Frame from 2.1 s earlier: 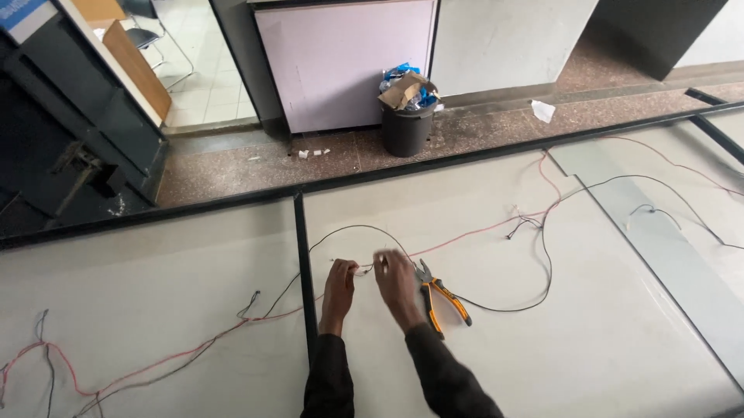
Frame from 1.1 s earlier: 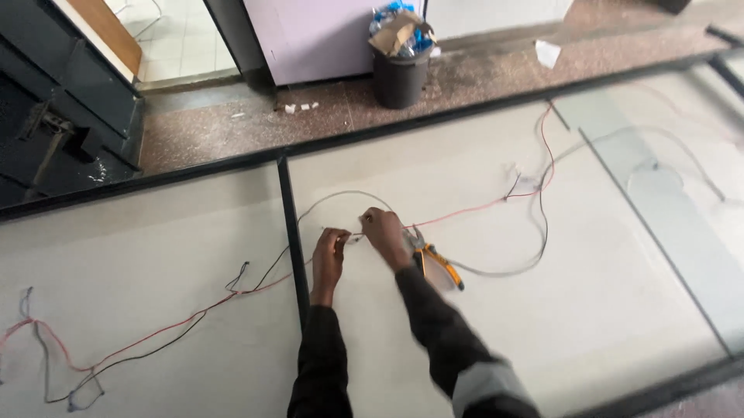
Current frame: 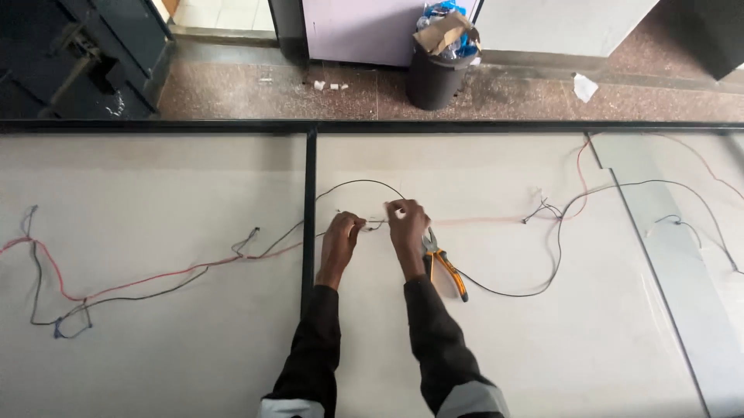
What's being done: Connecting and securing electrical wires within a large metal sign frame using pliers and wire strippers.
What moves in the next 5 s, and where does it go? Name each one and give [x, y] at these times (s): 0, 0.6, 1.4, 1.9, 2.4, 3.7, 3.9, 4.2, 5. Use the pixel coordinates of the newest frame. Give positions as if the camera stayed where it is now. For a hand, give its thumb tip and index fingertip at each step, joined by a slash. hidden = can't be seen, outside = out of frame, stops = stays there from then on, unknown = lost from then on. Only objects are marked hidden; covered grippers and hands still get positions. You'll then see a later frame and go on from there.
right hand: [386, 204]/[388, 208] [376, 218]/[372, 222] [365, 218]/[367, 223] [375, 219]/[376, 224] [368, 229]/[369, 225] [364, 221]/[366, 228] [372, 221]/[374, 225] [375, 232]/[364, 220] [379, 220]/[378, 221]

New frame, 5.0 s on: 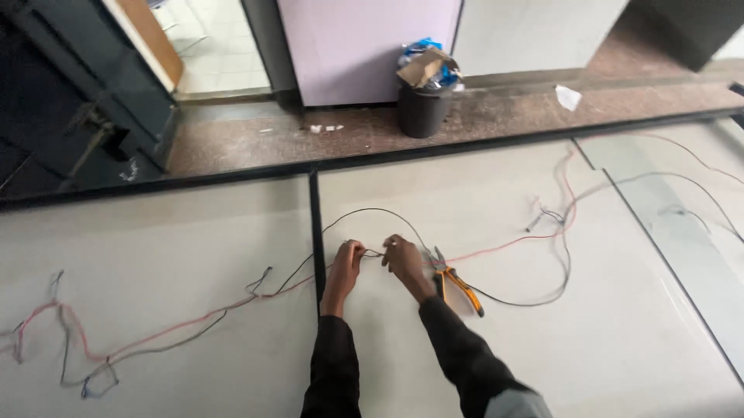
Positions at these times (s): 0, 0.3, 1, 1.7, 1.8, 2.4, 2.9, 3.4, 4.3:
orange and black pliers: [452, 280] [452, 280] [452, 280] [452, 280] [444, 279] [449, 295] [463, 343] [463, 343] [447, 327]
long red wire: [373, 255] [372, 256] [372, 256] [391, 265] [400, 262] [409, 278] stops
long black wire: [373, 209] [373, 209] [373, 209] [373, 209] [373, 209] [389, 225] [392, 242] [392, 247] [396, 247]
left hand: [366, 249]/[365, 252] [367, 250]/[364, 250] [362, 252]/[361, 253] [366, 257]/[360, 260] [360, 251]/[355, 245] [367, 241]/[373, 232] [375, 249]/[379, 246] [377, 253]/[382, 250] [384, 251]/[388, 251]
right hand: [382, 243]/[381, 245] [371, 251]/[371, 249] [367, 258]/[369, 251] [413, 269]/[414, 264] [433, 291]/[442, 282] [450, 307]/[460, 290] [478, 299]/[486, 282] [492, 288]/[490, 282] [444, 354]/[454, 344]

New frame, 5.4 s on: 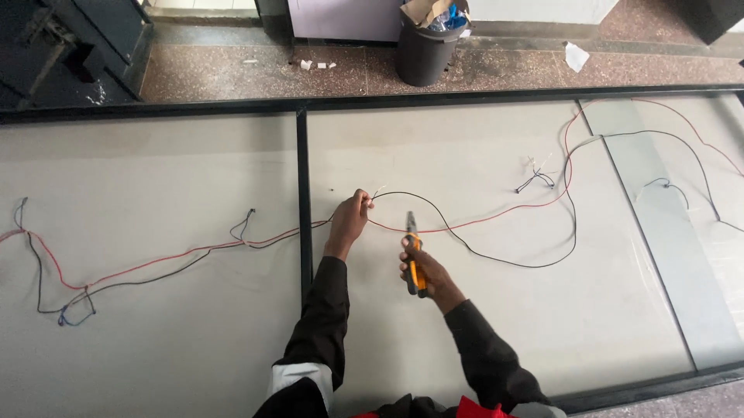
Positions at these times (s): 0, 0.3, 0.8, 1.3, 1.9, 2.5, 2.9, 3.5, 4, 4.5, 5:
orange and black pliers: [414, 255] [400, 256] [395, 232] [394, 220] [380, 199] [376, 206] [376, 203] [423, 227] [418, 258] stops
long black wire: [389, 193] [389, 195] [394, 194] [406, 191] [409, 182] [392, 181] [381, 180] [387, 184] [389, 180] [390, 167] [378, 192]
left hand: [368, 200]/[368, 201] [369, 201]/[368, 201] [374, 202]/[373, 203] [377, 200]/[375, 199] [346, 191]/[357, 183] [335, 209]/[340, 204] [348, 206]/[350, 210] [354, 187]/[360, 186] [363, 184]/[355, 183] [372, 185]/[368, 177] [368, 189]/[371, 193]
right hand: [397, 243]/[399, 247] [392, 249]/[387, 249] [381, 228]/[382, 231] [380, 215]/[383, 223] [384, 213]/[388, 210] [377, 199]/[383, 204] [374, 203]/[385, 198] [410, 228]/[425, 221] [389, 196]/[389, 203] [382, 199]/[380, 195] [376, 191]/[379, 188]

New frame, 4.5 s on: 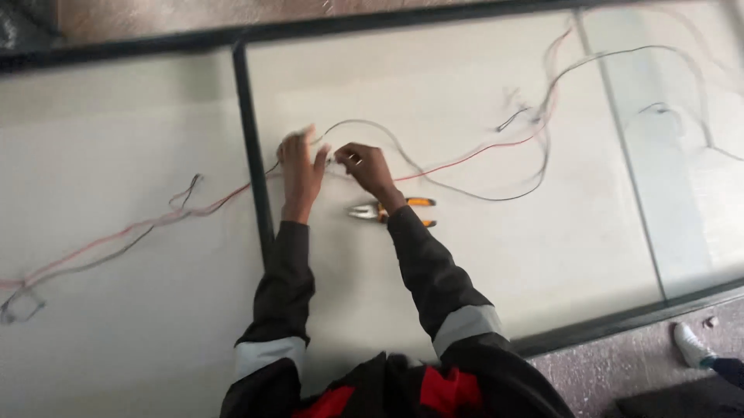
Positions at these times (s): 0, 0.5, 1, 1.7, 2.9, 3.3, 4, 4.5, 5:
long black wire: [342, 122] [332, 153] [341, 152] [348, 156] [323, 154] [328, 155] [312, 161] [321, 158] [316, 152]
left hand: [323, 144]/[317, 135] [320, 149]/[325, 152] [338, 157]/[334, 157] [336, 154]/[335, 151] [317, 160]/[315, 155] [311, 148]/[313, 148] [309, 174]/[303, 167] [310, 156]/[313, 157] [302, 151]/[305, 151]
right hand: [338, 159]/[336, 154] [328, 152]/[332, 148] [336, 150]/[340, 148] [344, 153]/[351, 154] [318, 151]/[326, 157] [317, 156]/[321, 153] [315, 152]/[314, 151] [334, 143]/[335, 148] [307, 153]/[313, 152]

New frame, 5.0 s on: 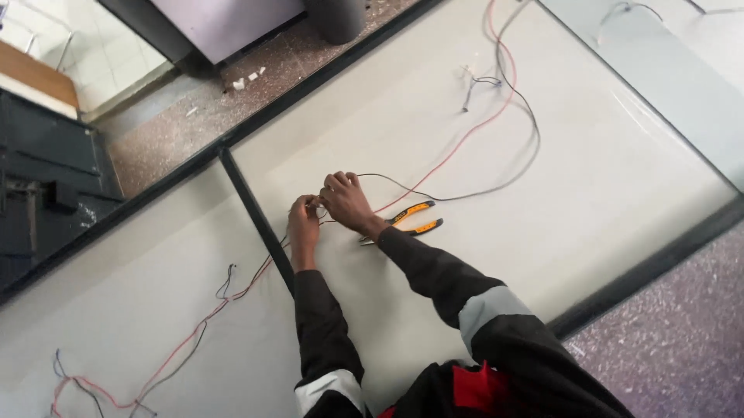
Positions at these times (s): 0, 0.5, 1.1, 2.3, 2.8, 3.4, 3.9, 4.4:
right hand: [318, 200]/[322, 198] [331, 192]/[338, 200] [320, 206]/[325, 205] [318, 206]/[316, 200] [324, 194]/[328, 198] [319, 192]/[318, 195] [325, 196]/[324, 197] [319, 190]/[328, 191]

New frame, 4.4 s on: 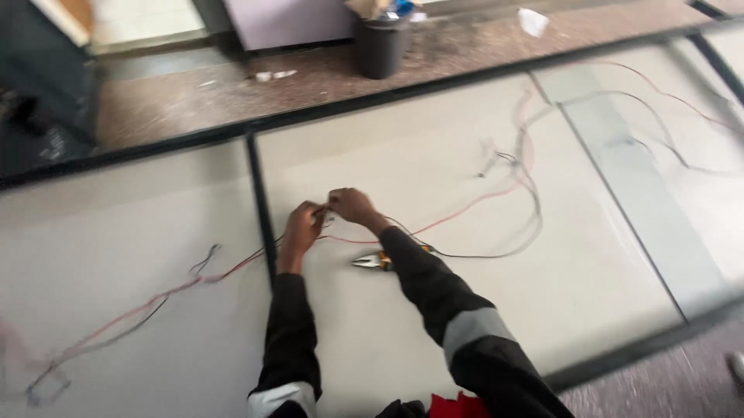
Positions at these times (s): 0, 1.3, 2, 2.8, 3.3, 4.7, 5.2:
orange and black pliers: [382, 260] [382, 260] [382, 260] [382, 260] [382, 260] [382, 260] [431, 271]
long red wire: [360, 242] [360, 242] [360, 242] [427, 246] [442, 250] [443, 214] [445, 199]
long black wire: [328, 206] [332, 212] [336, 209] [406, 242] [426, 237] [424, 211] [425, 196]
left hand: [328, 208]/[329, 207] [327, 209]/[328, 207] [332, 211]/[330, 210] [384, 254]/[386, 234] [396, 252]/[394, 247] [436, 212]/[427, 213] [445, 195]/[437, 191]
right hand: [328, 201]/[335, 205] [335, 216]/[334, 214] [338, 205]/[342, 216] [432, 252]/[438, 239] [461, 244]/[470, 242] [414, 294]/[414, 271] [445, 291]/[443, 286]

